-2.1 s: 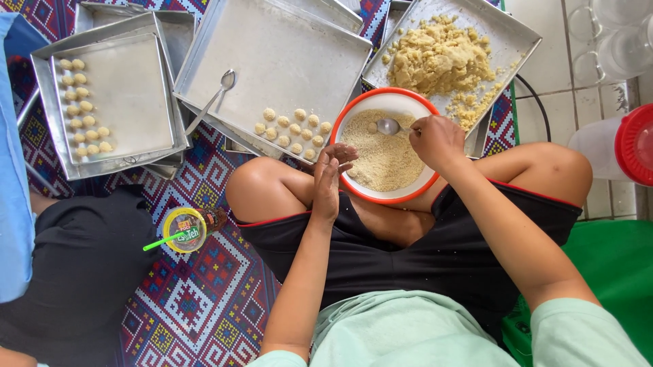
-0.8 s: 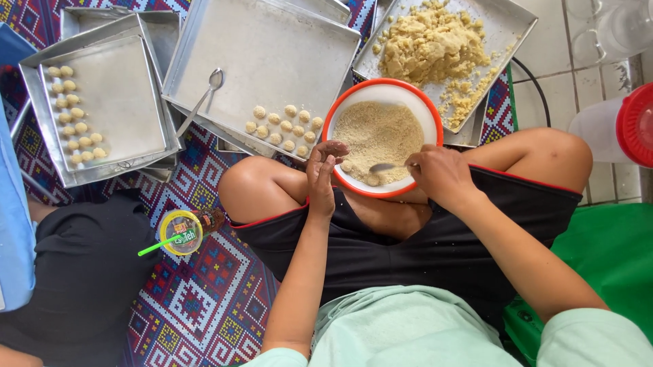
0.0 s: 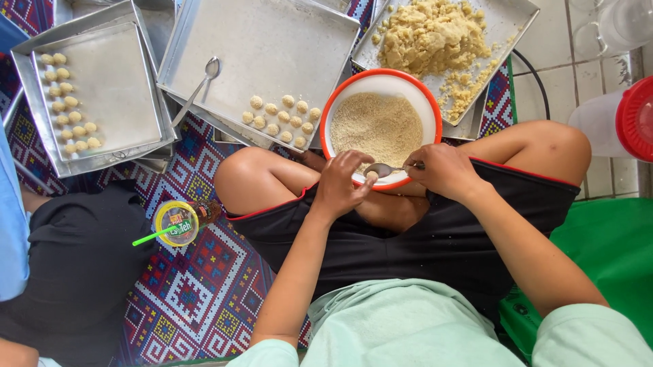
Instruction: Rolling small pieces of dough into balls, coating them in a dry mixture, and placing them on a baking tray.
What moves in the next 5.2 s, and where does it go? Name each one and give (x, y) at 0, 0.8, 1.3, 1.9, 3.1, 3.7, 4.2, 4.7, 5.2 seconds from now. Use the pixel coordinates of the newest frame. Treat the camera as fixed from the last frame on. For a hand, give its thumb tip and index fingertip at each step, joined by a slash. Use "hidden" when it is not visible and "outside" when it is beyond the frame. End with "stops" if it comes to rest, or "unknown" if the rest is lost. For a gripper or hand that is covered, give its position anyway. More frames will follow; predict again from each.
metal spoon: (394, 168) (394, 166) (394, 167) (394, 164) (388, 156) (387, 157) (390, 152) (379, 154) (374, 155)
small dough ball: (371, 176) (368, 171) (366, 168) (306, 127) (270, 95) (279, 92) stops
left hand: (374, 182)/(373, 161) (373, 177)/(371, 165) (372, 175)/(366, 163) (324, 121)/(311, 111) (261, 99)/(264, 87) (266, 99)/(272, 84) (238, 85)/(234, 69) (331, 125)/(332, 114) (340, 137)/(342, 128)
right hand: (413, 171)/(414, 168) (413, 169)/(412, 163) (412, 172)/(411, 164) (413, 170)/(412, 163) (406, 164)/(404, 157) (405, 164)/(403, 157) (406, 161)/(406, 155) (395, 162)/(393, 158) (386, 163)/(387, 163)

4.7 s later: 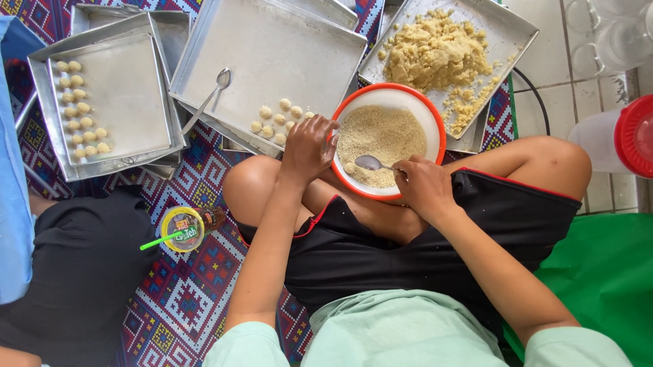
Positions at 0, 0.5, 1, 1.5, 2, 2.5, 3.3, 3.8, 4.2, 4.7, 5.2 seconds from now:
metal spoon: (384, 166) (379, 167) (378, 174) (386, 164) (399, 155) (399, 154) (401, 155) (388, 169) (400, 155) (393, 169) (392, 172)
small dough ball: (350, 167) (350, 167) (354, 172) (325, 144) (297, 117) (272, 93) stops
left hand: (337, 137)/(338, 126) (345, 148)/(348, 139) (358, 174)/(356, 160) (355, 162)/(356, 154) (353, 157)/(356, 143) (273, 99)/(271, 88) (275, 101)/(272, 89) (278, 94)/(275, 82) (279, 90)/(279, 80) (310, 108)/(311, 94) (357, 175)/(359, 162)
right hand: (399, 175)/(397, 171) (390, 175)/(391, 175) (393, 180)/(392, 177) (400, 171)/(399, 165) (414, 166)/(413, 158) (416, 166)/(414, 159) (412, 166)/(412, 159) (401, 176)/(401, 178) (409, 168)/(410, 163) (405, 175)/(405, 173) (403, 178)/(403, 173)

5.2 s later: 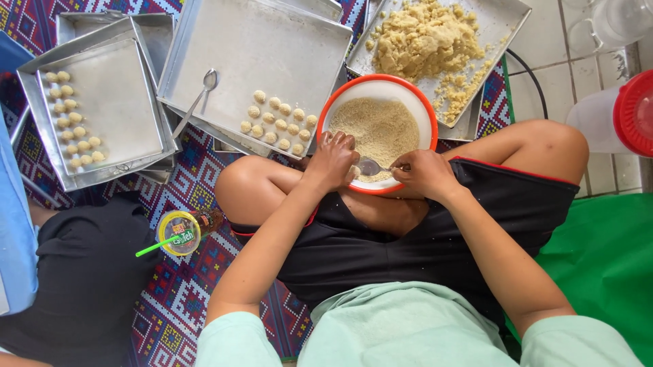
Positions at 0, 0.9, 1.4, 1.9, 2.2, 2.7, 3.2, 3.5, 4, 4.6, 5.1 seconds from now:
metal spoon: (385, 168) (385, 168) (385, 168) (385, 169) (385, 169) (384, 168) (384, 168) (384, 168) (383, 168) (388, 160) (399, 146)
small dough ball: (354, 171) (354, 164) (314, 105) stops
left hand: (351, 173)/(352, 159) (356, 168)/(347, 157) (314, 108)/(306, 105) (317, 113)/(310, 107) (312, 109)/(307, 102) (313, 127)/(310, 120) (312, 125)/(309, 119) (303, 109)/(307, 106) (315, 109)/(314, 103) (293, 117)/(294, 108) (305, 114)/(303, 106)
right hand: (396, 174)/(397, 169) (398, 174)/(398, 168) (399, 176)/(399, 168) (398, 176)/(398, 169) (398, 175)/(398, 167) (399, 176)/(398, 169) (399, 177)/(398, 169) (400, 176)/(399, 169) (399, 176)/(398, 168) (402, 170)/(401, 162) (418, 154)/(416, 143)

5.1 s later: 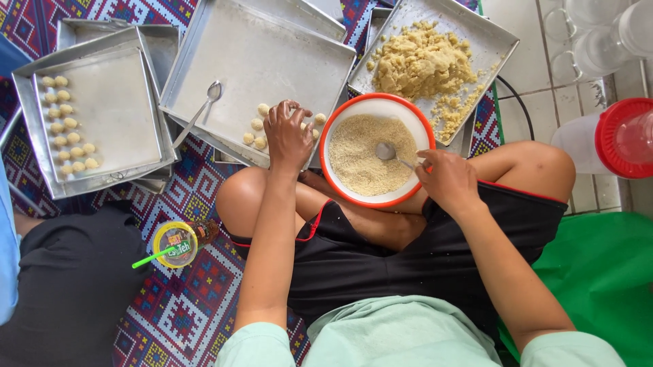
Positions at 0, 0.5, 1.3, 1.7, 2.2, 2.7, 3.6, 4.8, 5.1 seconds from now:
right hand: (419, 168)/(417, 158) (459, 105)/(456, 97) (448, 107)/(449, 97) (434, 115)/(441, 95) (432, 120)/(428, 109) (430, 114)/(427, 114) (442, 113)/(429, 104) (435, 115)/(429, 108) (437, 113)/(433, 111)

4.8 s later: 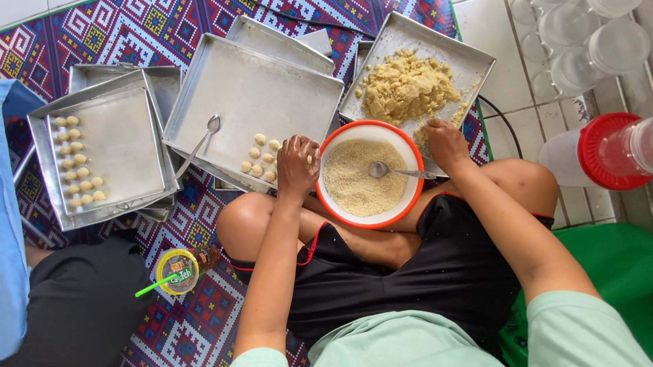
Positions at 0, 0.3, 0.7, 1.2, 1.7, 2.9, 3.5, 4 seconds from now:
left hand: (316, 151)/(317, 149) (315, 152)/(317, 150) (315, 151)/(317, 149) (329, 154)/(330, 153) (340, 161)/(342, 159) (274, 145)/(278, 138) (273, 145)/(280, 138) (258, 145)/(269, 141)
right hand: (428, 134)/(422, 129) (430, 133)/(426, 131) (441, 129)/(438, 118) (438, 133)/(429, 129) (436, 133)/(429, 125) (442, 131)/(437, 123) (440, 131)/(437, 122) (438, 133)/(432, 127)

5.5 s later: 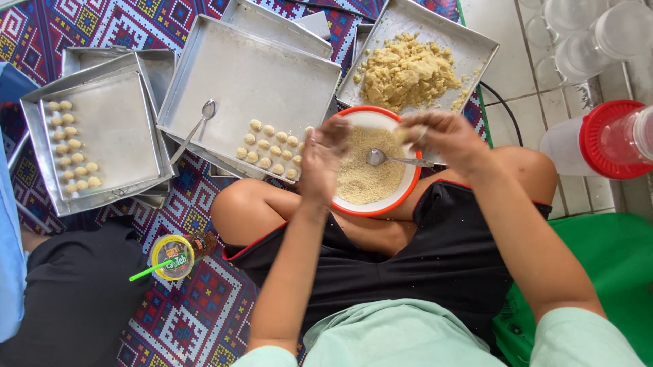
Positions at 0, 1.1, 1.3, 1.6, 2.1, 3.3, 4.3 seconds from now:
small piece of yellow dough: (410, 135) (356, 200) (356, 199) (349, 196) (354, 195) (349, 204) (341, 204)
left hand: (309, 131)/(336, 121) (330, 169)/(366, 158) (330, 168)/(366, 158) (323, 169)/(356, 158) (326, 166)/(367, 150) (312, 174)/(358, 155) (310, 171)/(350, 160)
right hand: (412, 132)/(404, 122) (366, 206)/(361, 199) (370, 208)/(369, 198) (432, 110)/(438, 102) (435, 128)/(415, 122) (363, 205)/(349, 203) (453, 94)/(453, 85)

